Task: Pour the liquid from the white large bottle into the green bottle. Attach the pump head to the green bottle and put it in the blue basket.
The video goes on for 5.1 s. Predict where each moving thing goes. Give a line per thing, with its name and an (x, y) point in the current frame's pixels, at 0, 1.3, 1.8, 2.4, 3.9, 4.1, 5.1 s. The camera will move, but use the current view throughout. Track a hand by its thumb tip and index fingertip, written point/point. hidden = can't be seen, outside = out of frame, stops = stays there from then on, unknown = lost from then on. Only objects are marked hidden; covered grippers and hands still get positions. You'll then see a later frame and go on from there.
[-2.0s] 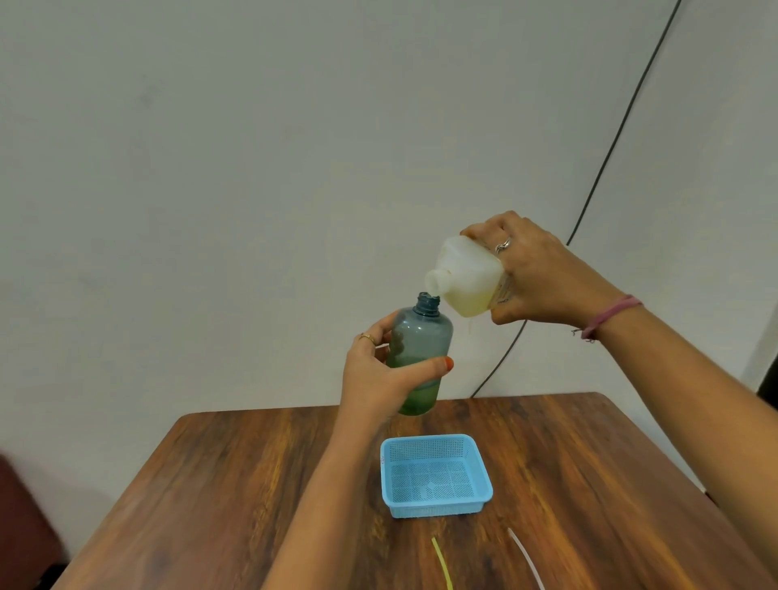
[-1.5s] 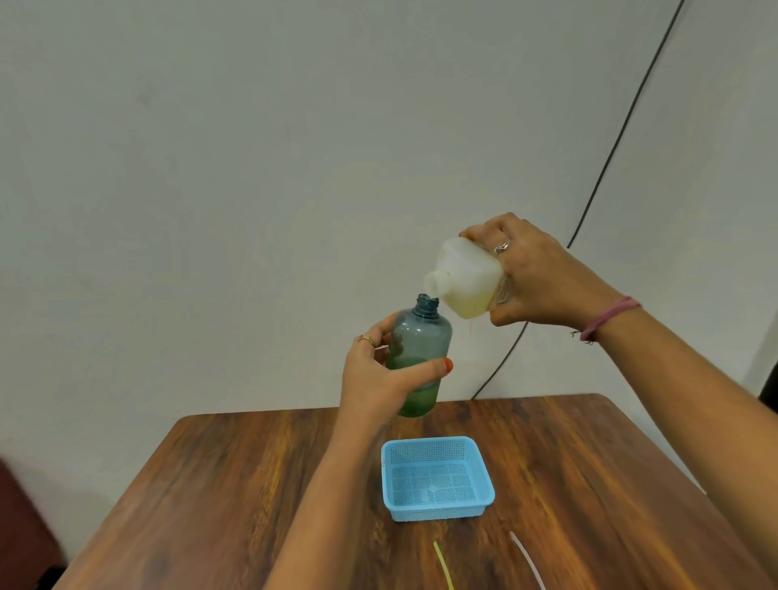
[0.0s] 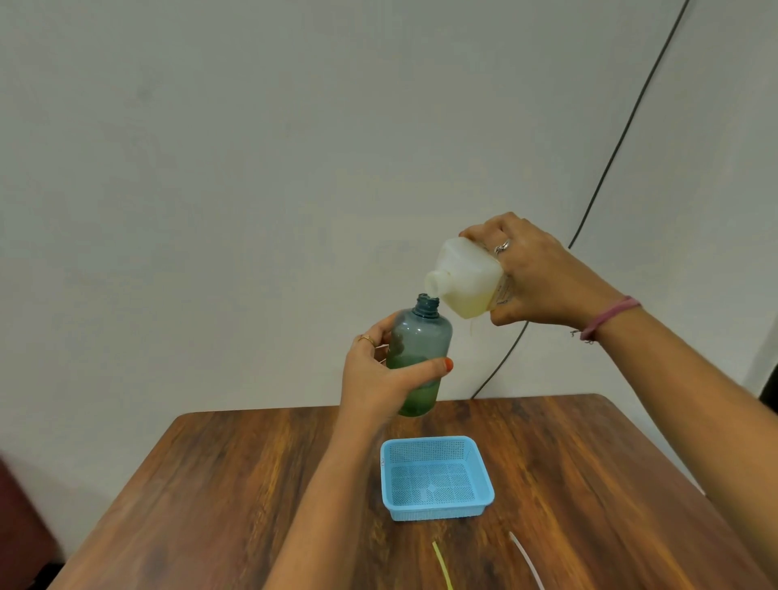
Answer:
large translucent white bottle: (473, 277) (475, 281) (481, 295) (514, 371) (520, 588) stops
translucent green bottle: (419, 359) (422, 363) (425, 368) (408, 406) (413, 566) (417, 565) (396, 552)
gray-green pump head with yellow tube: (446, 573) (446, 573) (446, 573) (446, 573) (446, 573) (446, 573) outside
left hand: (452, 359)/(408, 309) (455, 363)/(411, 314) (458, 374)/(417, 326) (434, 419)/(399, 367) outside/(404, 534) outside/(407, 534) (416, 585)/(390, 520)
right hand: (490, 318)/(463, 235) (492, 322)/(466, 237) (489, 340)/(473, 255) (490, 389)/(514, 334) outside/(528, 568) outside/(535, 567) outside

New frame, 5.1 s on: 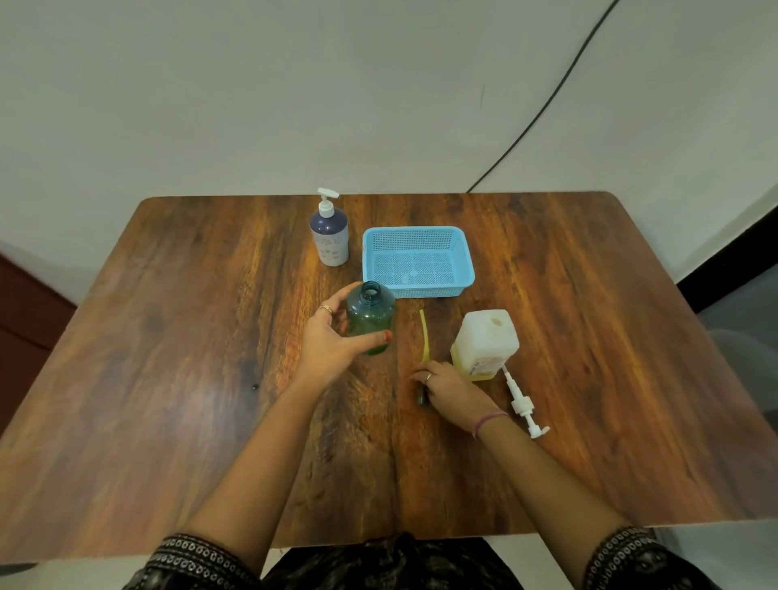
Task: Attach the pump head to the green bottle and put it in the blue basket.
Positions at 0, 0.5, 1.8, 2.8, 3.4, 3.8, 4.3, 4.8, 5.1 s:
translucent green bottle: (370, 317) (366, 272) (392, 163) (409, 126) (414, 135) (421, 140) (424, 137) stops
gray-green pump head with yellow tube: (425, 356) (454, 246) outside (430, 1) (434, 18) (445, 17) (450, 16) stops
left hand: (386, 343)/(365, 291) (384, 290)/(358, 244) (408, 175)/(394, 129) (435, 126)/(403, 76) (437, 141)/(404, 95) (447, 147)/(410, 101) (456, 141)/(414, 101) stops
right hand: (432, 386)/(409, 369) (441, 253)/(450, 231) outside outside (424, 48)/(417, 2) (412, 43)/(421, 5) (419, 33)/(425, 6) (433, 41)/(438, 0) (445, 53)/(434, 12)

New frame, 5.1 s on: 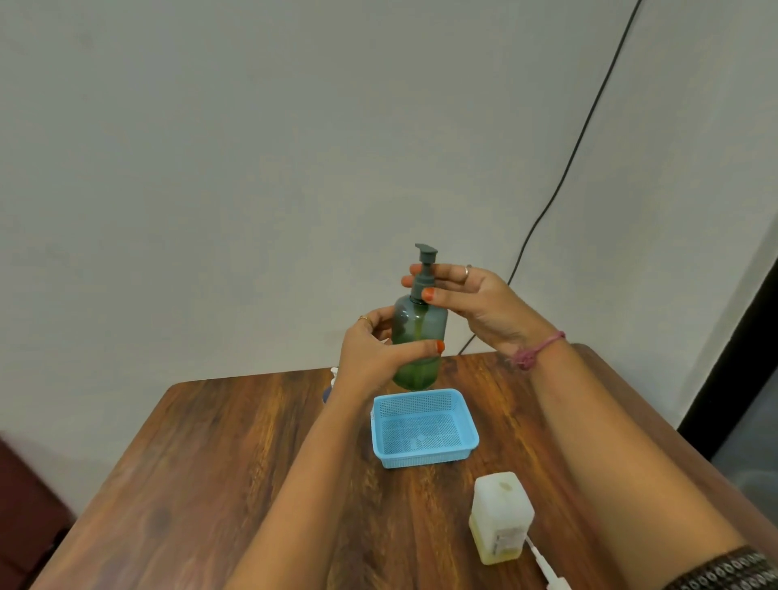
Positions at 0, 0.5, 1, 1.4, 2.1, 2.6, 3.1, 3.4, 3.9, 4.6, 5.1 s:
translucent green bottle: (418, 341) (419, 344) (422, 351) (420, 356) (417, 370) (412, 384) (405, 383) (405, 382) (403, 380) (399, 420) (400, 428)
gray-green pump head with yellow tube: (424, 277) (425, 281) (429, 293) (424, 300) (421, 309) (414, 328) (405, 327) (406, 326) (402, 336) (396, 390) (397, 399)
left hand: (442, 347)/(406, 314) (444, 350)/(406, 319) (439, 359)/(410, 323) (438, 361)/(408, 330) (438, 372)/(404, 343) (432, 387)/(394, 356) (418, 390)/(396, 358) (421, 387)/(396, 357) (415, 384)/(388, 358) (357, 465)/(344, 443) (357, 470)/(348, 450)
right hand: (422, 297)/(412, 274) (417, 295)/(412, 278) (428, 294)/(410, 276) (422, 303)/(413, 289) (415, 313)/(410, 297) (429, 303)/(413, 293) (432, 294)/(400, 292) (404, 328)/(394, 311) (393, 378)/(403, 342) (389, 417)/(399, 393) (390, 429)/(401, 400)

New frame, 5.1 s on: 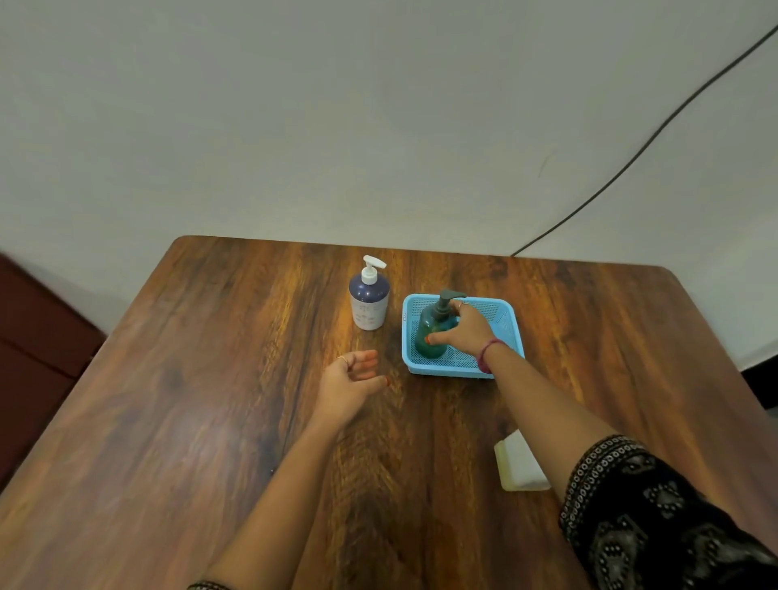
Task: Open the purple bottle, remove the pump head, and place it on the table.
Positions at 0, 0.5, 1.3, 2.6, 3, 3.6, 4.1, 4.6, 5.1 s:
purple bottle with patterned label: (370, 302) (368, 294) (397, 298) (523, 349) (526, 340) (531, 333) (539, 327) (547, 347) (506, 386)
white pump head with tube: (370, 274) (367, 271) (407, 240) (580, 218) (581, 208) (607, 188) (588, 176) (612, 212) outside
left hand: (386, 382)/(377, 357) (390, 313)/(336, 283) (427, 300)/(375, 260) (547, 329)/(469, 255) (543, 326)/(473, 252) (553, 315)/(484, 245) (560, 312)/(483, 235) (566, 333)/(488, 249) (528, 368)/(453, 285)
right hand: (428, 339)/(443, 306) (449, 334)/(480, 301) (440, 289)/(456, 257) (569, 198)/(548, 163) (570, 203)/(536, 171) (534, 191)/(568, 164) (587, 171)/(593, 115) (613, 166)/(638, 94) (741, 113)/(748, 62)

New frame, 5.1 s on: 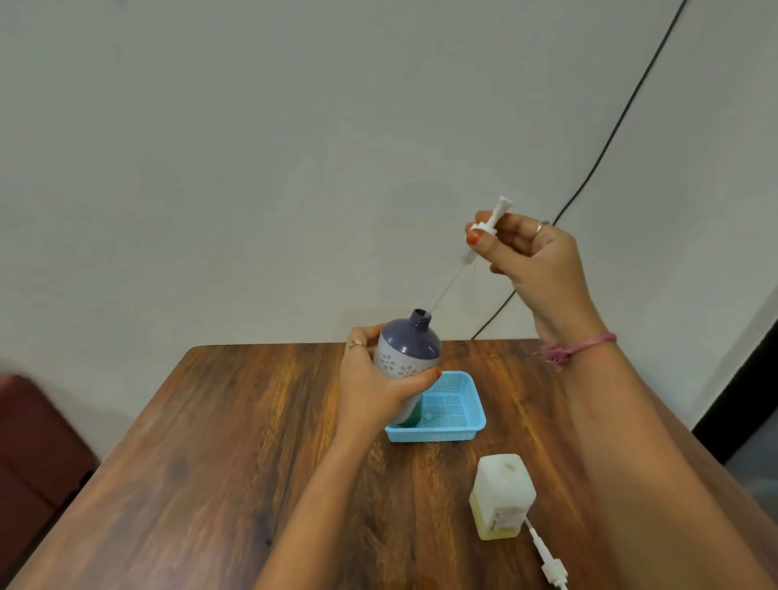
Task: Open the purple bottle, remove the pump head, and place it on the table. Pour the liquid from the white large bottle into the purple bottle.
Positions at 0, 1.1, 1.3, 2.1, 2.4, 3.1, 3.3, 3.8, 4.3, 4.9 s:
large translucent white bottle: (502, 496) (502, 496) (502, 496) (502, 496) (502, 496) (503, 489) (503, 484) (511, 382) (503, 257) (480, 207)
purple bottle with patterned label: (405, 364) (400, 432) (406, 460) (414, 481) (414, 482) (409, 476) (406, 466) (418, 370) (422, 299) (413, 266)
white pump head with tube: (479, 237) (504, 441) (479, 511) (457, 533) (453, 530) (445, 534) stops
left hand: (439, 376)/(388, 331) (425, 450)/(386, 406) (433, 479)/(394, 434) (436, 505)/(398, 462) (437, 507)/(398, 462) (432, 498)/(396, 458) (429, 477)/(390, 442) (439, 380)/(398, 344) (450, 310)/(403, 267) (445, 276)/(394, 238)
right hand: (473, 233)/(476, 215) (503, 446)/(514, 442) (479, 518)/(486, 520) (437, 547)/(473, 556) (459, 554)/(492, 544) (479, 507)/(513, 472) (479, 497)/(513, 464) (487, 397)/(513, 361) (489, 293)/(500, 219) (481, 254)/(476, 167)

